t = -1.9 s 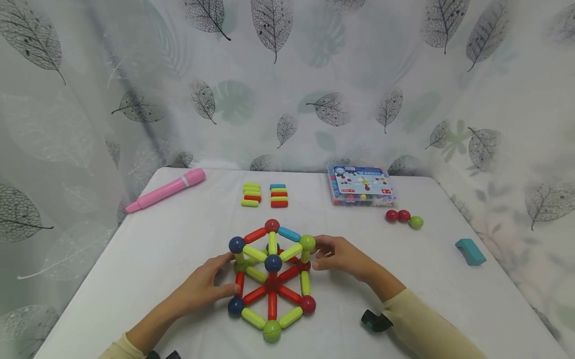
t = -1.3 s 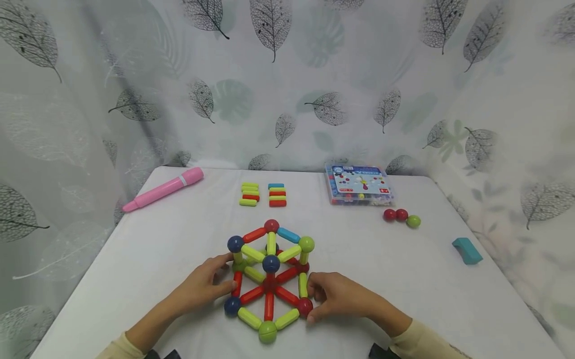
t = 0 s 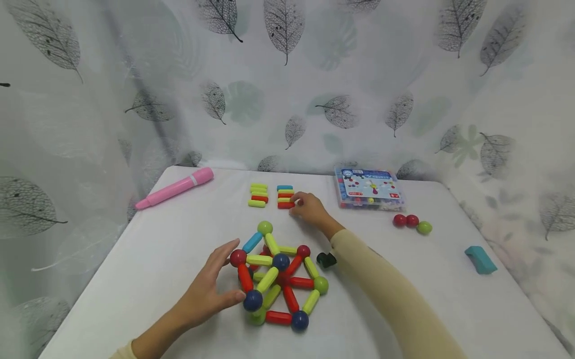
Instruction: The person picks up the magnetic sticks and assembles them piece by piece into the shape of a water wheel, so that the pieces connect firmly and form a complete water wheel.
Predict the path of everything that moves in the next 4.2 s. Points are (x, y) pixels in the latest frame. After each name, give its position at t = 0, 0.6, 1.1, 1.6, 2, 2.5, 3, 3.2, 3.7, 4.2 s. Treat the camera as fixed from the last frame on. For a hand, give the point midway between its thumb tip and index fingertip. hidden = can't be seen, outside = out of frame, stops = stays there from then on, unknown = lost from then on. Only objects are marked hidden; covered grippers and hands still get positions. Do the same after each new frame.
red magnetic stick: (286, 205) (292, 218) (295, 247) stops
lime green magnetic stick: (285, 200) (285, 200) (285, 200) (285, 200) (288, 204) (304, 222) (305, 238) stops
red magnetic ball: (399, 220) (399, 220) (399, 220) (399, 220) (399, 220) (399, 220) (399, 220) (399, 220) (400, 219) (358, 220)
left hand: (247, 263) (250, 268) (251, 269) (250, 270) (251, 270) (252, 270) (252, 269) (251, 269) (251, 273) (255, 283)
right hand: (292, 207) (298, 215) (300, 240) (294, 202) (294, 206) (303, 227) (305, 244) (330, 228) (404, 219) (361, 221)

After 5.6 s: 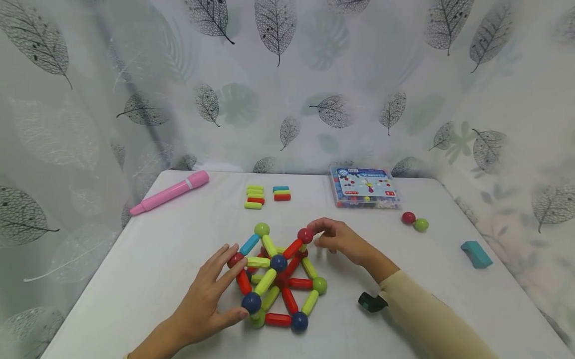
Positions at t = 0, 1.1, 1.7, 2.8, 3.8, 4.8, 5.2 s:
magnetic stick-and-ball wheel structure: (277, 278) (276, 278) (277, 278) (277, 278) (276, 278) (285, 264) (286, 263)
red magnetic stick: (292, 249) (292, 249) (292, 249) (292, 249) (292, 249) (273, 236) (273, 236)
lime green magnetic stick: (304, 246) (304, 246) (304, 246) (304, 246) (304, 246) (262, 237) (262, 236)
red magnetic ball: (305, 235) (305, 236) hidden (299, 231) (300, 233) (259, 224) (259, 225)
red magnetic stick: (282, 197) (279, 211) (278, 232) (280, 232) (280, 232) (253, 241) (254, 240)
left hand: (252, 285) (251, 285) (251, 284) (252, 284) (241, 270) unknown
right hand: (311, 232) (288, 213) (289, 233) (296, 230) (314, 245) (312, 227) (327, 268)

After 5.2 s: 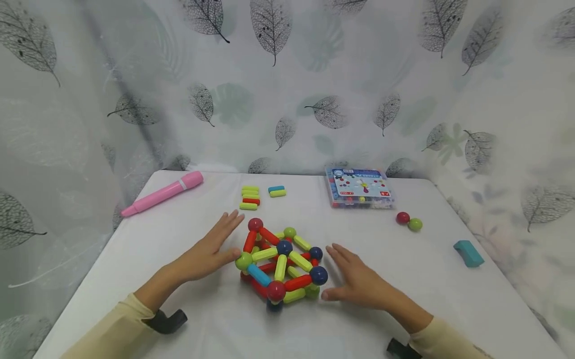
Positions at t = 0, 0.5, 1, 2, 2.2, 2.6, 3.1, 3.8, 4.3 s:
magnetic stick-and-ball wheel structure: (282, 264) (291, 260) (293, 258) (299, 250) stops
red magnetic stick: (270, 236) (271, 238) (273, 241) (280, 264) stops
red magnetic ball: (255, 225) (253, 235) (253, 243) (258, 264) stops
red magnetic stick: (250, 241) (257, 252) (265, 260) (268, 279) stops
lime green magnetic stick: (248, 206) (248, 206) (248, 206) (248, 206) (248, 206) (248, 206) (248, 206) (246, 210) (251, 225)
left hand: (243, 234) (252, 251) (249, 238) (263, 242) (265, 246) (266, 246) (252, 203) (246, 211) (256, 226)
right hand: (324, 269) (326, 254) (336, 234) (341, 240) (342, 246) (343, 250) (364, 234) (377, 238) (373, 240)

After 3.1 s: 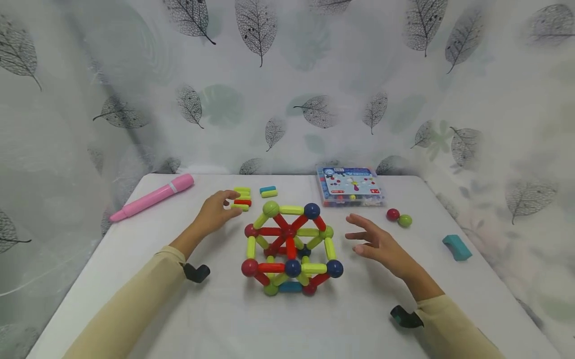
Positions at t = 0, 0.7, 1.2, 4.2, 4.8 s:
lime green magnetic stick: (241, 207) (237, 211) (240, 226) (280, 258) (280, 258)
left hand: (243, 204) (238, 212) (246, 226) (253, 252) (269, 216)
right hand: (354, 232) (368, 236) (364, 237) (307, 209) (336, 246)

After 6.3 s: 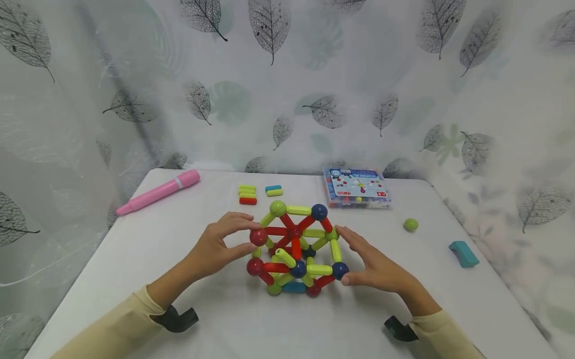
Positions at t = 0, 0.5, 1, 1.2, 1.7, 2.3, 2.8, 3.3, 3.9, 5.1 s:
red magnetic ball: (259, 236) (272, 245) stops
red magnetic stick: (248, 200) (248, 200) (248, 200) (248, 200) (248, 200) (248, 202) (244, 204) (248, 246) (262, 251) (265, 258)
left hand: (260, 236) (274, 247) (275, 246) (274, 245) (271, 239) (247, 202) (245, 207) (252, 246) (267, 254) (249, 194)

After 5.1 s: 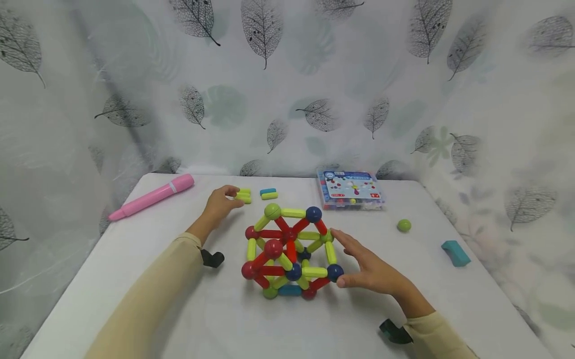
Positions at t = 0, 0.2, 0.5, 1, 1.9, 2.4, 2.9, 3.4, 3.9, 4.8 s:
lime green magnetic stick: (243, 200) (243, 200) (243, 206) (248, 223) (268, 226) stops
left hand: (244, 197) (243, 201) (241, 210) (250, 230) (270, 235) (272, 233) (256, 239) (259, 249) stops

